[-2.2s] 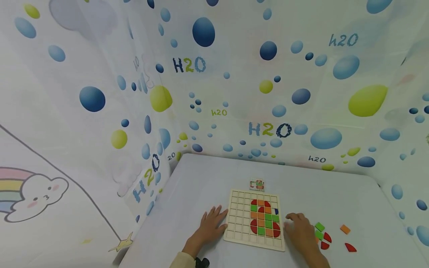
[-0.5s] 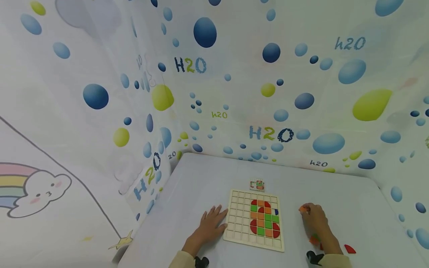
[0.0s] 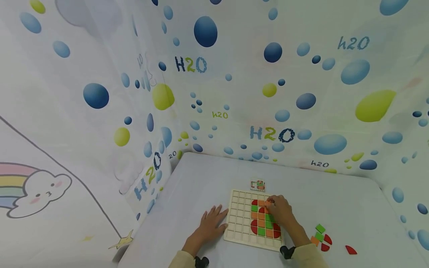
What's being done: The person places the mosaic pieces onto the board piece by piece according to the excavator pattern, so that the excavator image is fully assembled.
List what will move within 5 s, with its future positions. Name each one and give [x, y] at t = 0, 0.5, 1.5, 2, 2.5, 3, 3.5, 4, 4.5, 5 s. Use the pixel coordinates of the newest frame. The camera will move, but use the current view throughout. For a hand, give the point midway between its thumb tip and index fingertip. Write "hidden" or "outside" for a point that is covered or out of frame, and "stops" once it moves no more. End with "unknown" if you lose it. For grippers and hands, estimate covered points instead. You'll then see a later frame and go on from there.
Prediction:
orange square tile: [267, 203] [247, 206] stops
green square tile: [320, 229] [320, 229] [320, 229] [320, 229] [320, 229] [319, 227] [313, 222] [298, 212] [273, 203] [246, 205]
right hand: [262, 203] [241, 206] [242, 209] [274, 210] [313, 228] [313, 228] [308, 221] [294, 212] [267, 203] [239, 205]

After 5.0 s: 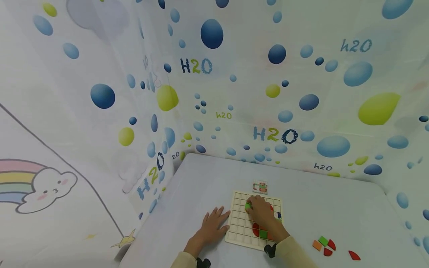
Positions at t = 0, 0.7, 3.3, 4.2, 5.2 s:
red quarter-circle tile: [354, 255] [354, 255] [340, 238] [274, 201] [236, 206]
right hand: [241, 206] [237, 211] [335, 241] [269, 202] [231, 207]

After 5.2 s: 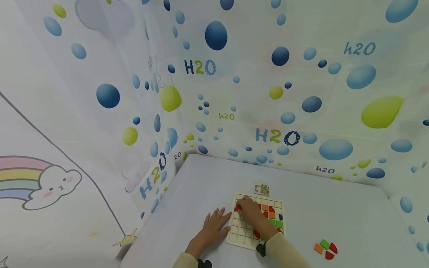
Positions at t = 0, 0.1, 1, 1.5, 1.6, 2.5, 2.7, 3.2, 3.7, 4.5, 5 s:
green square tile: [325, 244] [325, 244] [325, 244] [325, 244] [325, 243] [323, 239] [321, 238] [318, 233] [297, 219] [241, 211] [236, 214]
right hand: [232, 208] [232, 209] [233, 209] [267, 213] [281, 220] [315, 241] [315, 241] [313, 234] [292, 219] [235, 211] [229, 216]

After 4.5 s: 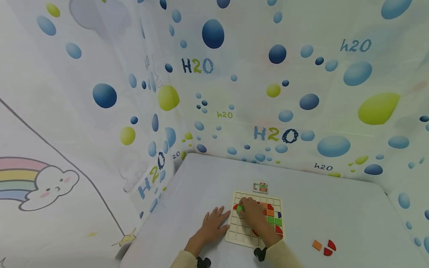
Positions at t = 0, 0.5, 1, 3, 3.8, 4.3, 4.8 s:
orange square tile: [317, 245] [317, 245] [317, 245] [317, 244] [305, 228] [265, 208] [236, 214]
right hand: [234, 210] [228, 214] [228, 215] [311, 245] [299, 228] [259, 209] [229, 219]

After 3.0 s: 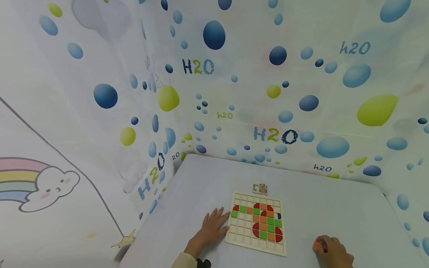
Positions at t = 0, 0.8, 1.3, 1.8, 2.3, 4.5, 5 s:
orange square tile: [317, 245] [305, 229] [265, 209] [236, 215] [235, 220] stops
red quarter-circle tile: [327, 253] [327, 253] [327, 253] [327, 253] [327, 253] [318, 248] [314, 245]
right hand: [310, 246] [298, 228] [259, 210] [229, 220] [228, 222] [311, 252] [309, 249]

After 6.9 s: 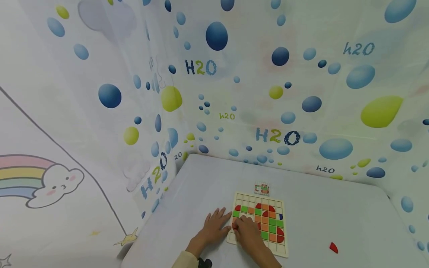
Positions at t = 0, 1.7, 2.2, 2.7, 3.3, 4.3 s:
red quarter-circle tile: [334, 247] hidden hidden [329, 245] [321, 240] [259, 220]

